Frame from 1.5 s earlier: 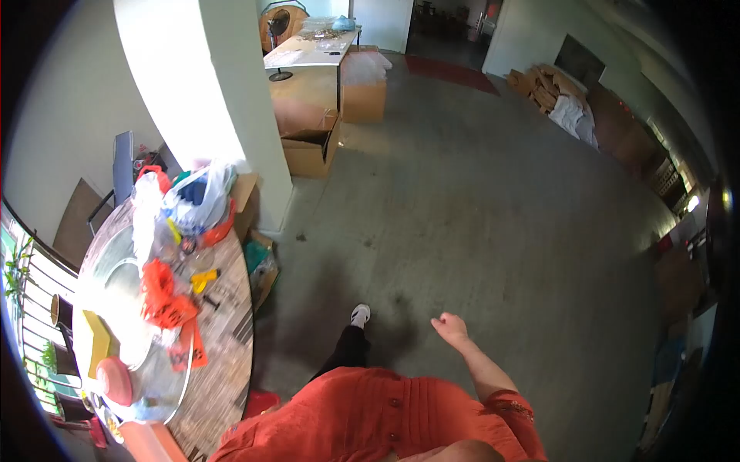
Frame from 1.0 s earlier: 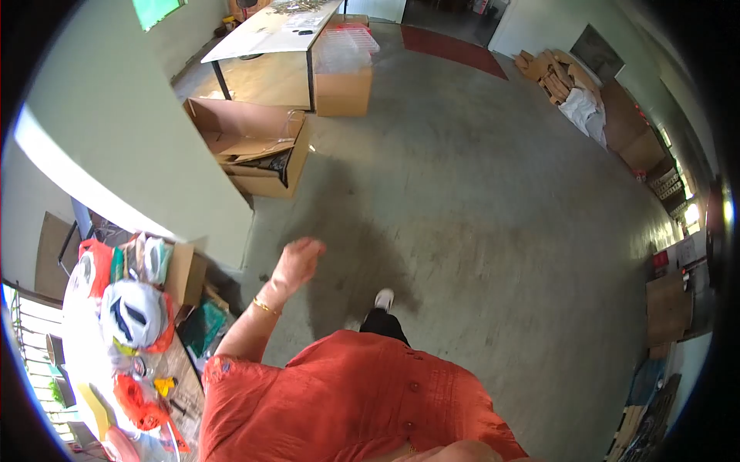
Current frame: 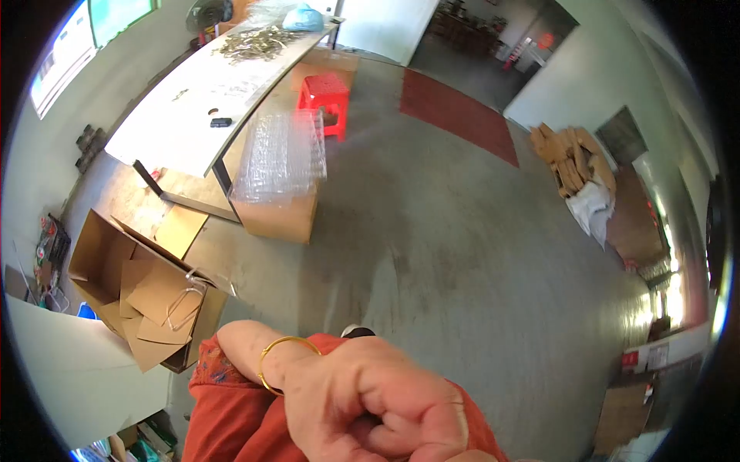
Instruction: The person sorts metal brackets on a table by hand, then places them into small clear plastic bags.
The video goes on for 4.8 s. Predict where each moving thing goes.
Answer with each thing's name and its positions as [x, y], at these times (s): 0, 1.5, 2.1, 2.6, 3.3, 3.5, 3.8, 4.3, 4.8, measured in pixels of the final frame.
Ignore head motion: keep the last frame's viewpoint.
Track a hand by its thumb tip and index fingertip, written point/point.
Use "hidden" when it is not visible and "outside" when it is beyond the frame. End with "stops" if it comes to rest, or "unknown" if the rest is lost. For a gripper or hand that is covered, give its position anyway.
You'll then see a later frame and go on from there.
left hand: outside [343, 79]/[340, 89] [293, 77]/[291, 82] [294, 55]/[293, 53] [298, 62]/[292, 59] [298, 61]/[291, 57] [296, 61]/[289, 56] [298, 63]/[286, 56] [293, 52]/[284, 52]
right hand: [416, 341]/[423, 346] [369, 79]/[368, 80] [301, 51]/[302, 50] [295, 50]/[289, 46] [304, 53]/[295, 49] [309, 54]/[297, 49] [312, 49]/[304, 49] stops

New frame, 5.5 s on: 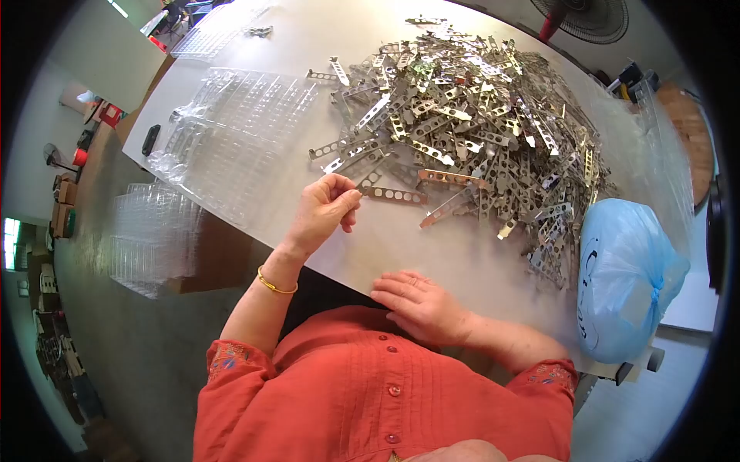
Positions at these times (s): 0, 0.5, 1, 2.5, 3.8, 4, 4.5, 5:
perforated metal bracket: [365, 184] [480, 206] [490, 212] [457, 223] [510, 219] [509, 220] [499, 252] [493, 248]
perforated metal bracket: [447, 208] [447, 208] [447, 208] [447, 208] [463, 233] [473, 221] [479, 192] [472, 197]
left hand: [359, 192]/[357, 193] [455, 207]/[454, 207] [457, 200]/[466, 192] [443, 186]/[449, 185] [467, 230]/[451, 238] [467, 221]/[452, 230] [463, 162]/[476, 161] [471, 182]/[469, 189]
right hand: [397, 315]/[380, 294] [483, 218]/[481, 187] [499, 221]/[501, 199] [481, 237]/[468, 205] [505, 218]/[503, 195] [498, 222]/[494, 202] [478, 237]/[495, 227] [473, 241]/[483, 223]

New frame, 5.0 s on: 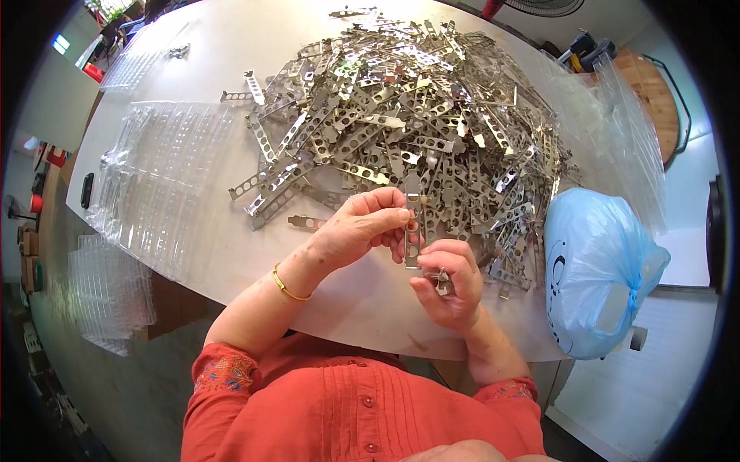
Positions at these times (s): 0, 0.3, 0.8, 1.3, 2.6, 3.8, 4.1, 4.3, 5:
perforated metal bracket: [442, 281] [452, 253] [450, 250] [442, 254] [432, 255] stops
perforated metal bracket: [413, 223] [409, 228] [415, 244] [415, 246] [418, 251] stops
left hand: [408, 211]/[407, 217] [404, 216]/[404, 222] [411, 237]/[411, 242] [410, 236]/[411, 243] [416, 244]/[417, 253] unknown
right hand: [418, 277]/[427, 259] [464, 249]/[448, 239] [460, 243]/[453, 231] [449, 246]/[441, 237] [438, 249]/[432, 241] [436, 251]/[431, 246] stops

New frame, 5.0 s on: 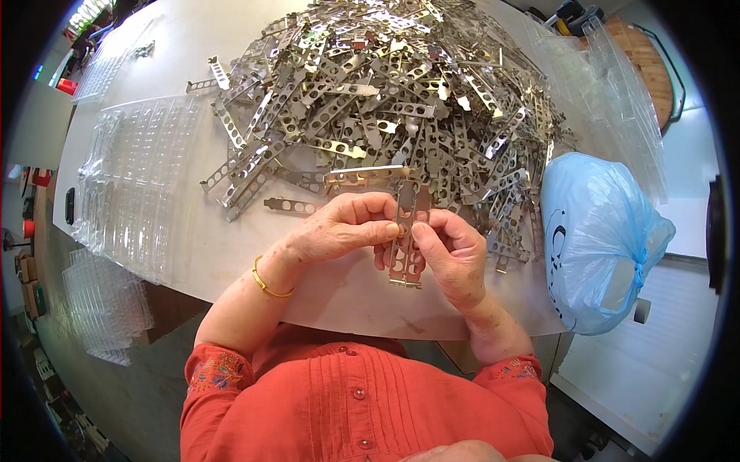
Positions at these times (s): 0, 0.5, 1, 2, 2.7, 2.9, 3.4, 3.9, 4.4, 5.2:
right hand: [422, 229]/[417, 225] [422, 229]/[417, 226] [421, 230]/[416, 227] [426, 223]/[425, 220] [431, 221]/[434, 220] [424, 225]/[427, 221] [420, 225]/[424, 223] [420, 228]/[425, 227] stops

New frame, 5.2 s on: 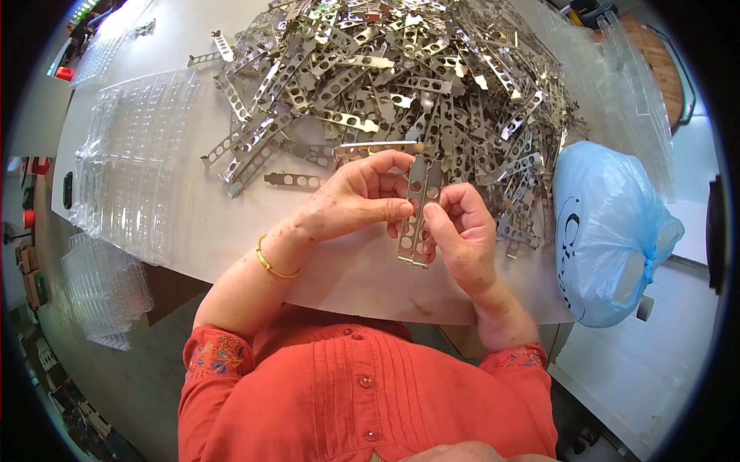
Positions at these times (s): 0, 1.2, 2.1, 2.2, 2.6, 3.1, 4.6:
perforated metal bracket: [429, 214] [435, 212] [446, 206] [438, 211] [423, 211] [411, 225] [430, 219]
perforated metal bracket: [413, 208] [410, 211] [405, 207] [407, 208] [409, 210] [404, 221] [419, 224]
left hand: [413, 206]/[423, 166] [411, 206]/[412, 180] [415, 208]/[418, 200] [415, 204]/[420, 202] [414, 196]/[420, 202] [413, 207]/[407, 206] [431, 245]/[408, 252]
right hand: [432, 208]/[438, 208] [441, 210]/[443, 204] [455, 204]/[456, 192] [449, 206]/[450, 195] [429, 208]/[434, 203] [417, 224]/[432, 169] [442, 217]/[441, 194]

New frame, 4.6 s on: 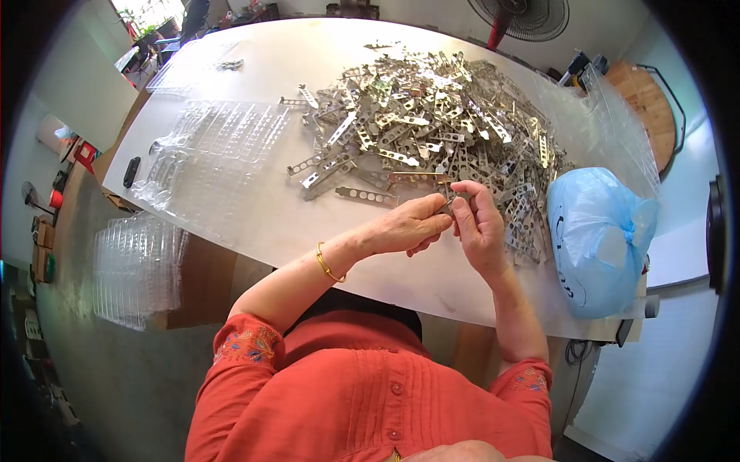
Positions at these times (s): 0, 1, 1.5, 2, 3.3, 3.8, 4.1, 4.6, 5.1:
perforated metal bracket: [453, 202] [432, 211] hidden hidden [435, 215] [437, 217] [437, 219] [436, 214] [429, 194]
perforated metal bracket: [446, 206] [429, 212] hidden hidden [434, 215] [436, 217] [436, 218] [435, 214] [428, 194]
small clear plastic bag: hidden hidden hidden hidden hidden hidden hidden [625, 234] [501, 227]
left hand: [455, 217]/[440, 226] [428, 219]/[421, 240] [428, 213]/[424, 234] [453, 209]/[452, 223] [437, 218]/[432, 232] [438, 220]/[433, 235] [439, 222]/[432, 237] [440, 219]/[433, 232] [430, 199]/[427, 213]
right hand: [460, 201]/[459, 188] [431, 203]/[404, 197] [430, 199]/[406, 198] [452, 195]/[433, 191] [613, 232]/[629, 220] [611, 228]/[620, 227] [604, 236]/[612, 234] [633, 234]/[637, 226] [519, 203]/[514, 208]

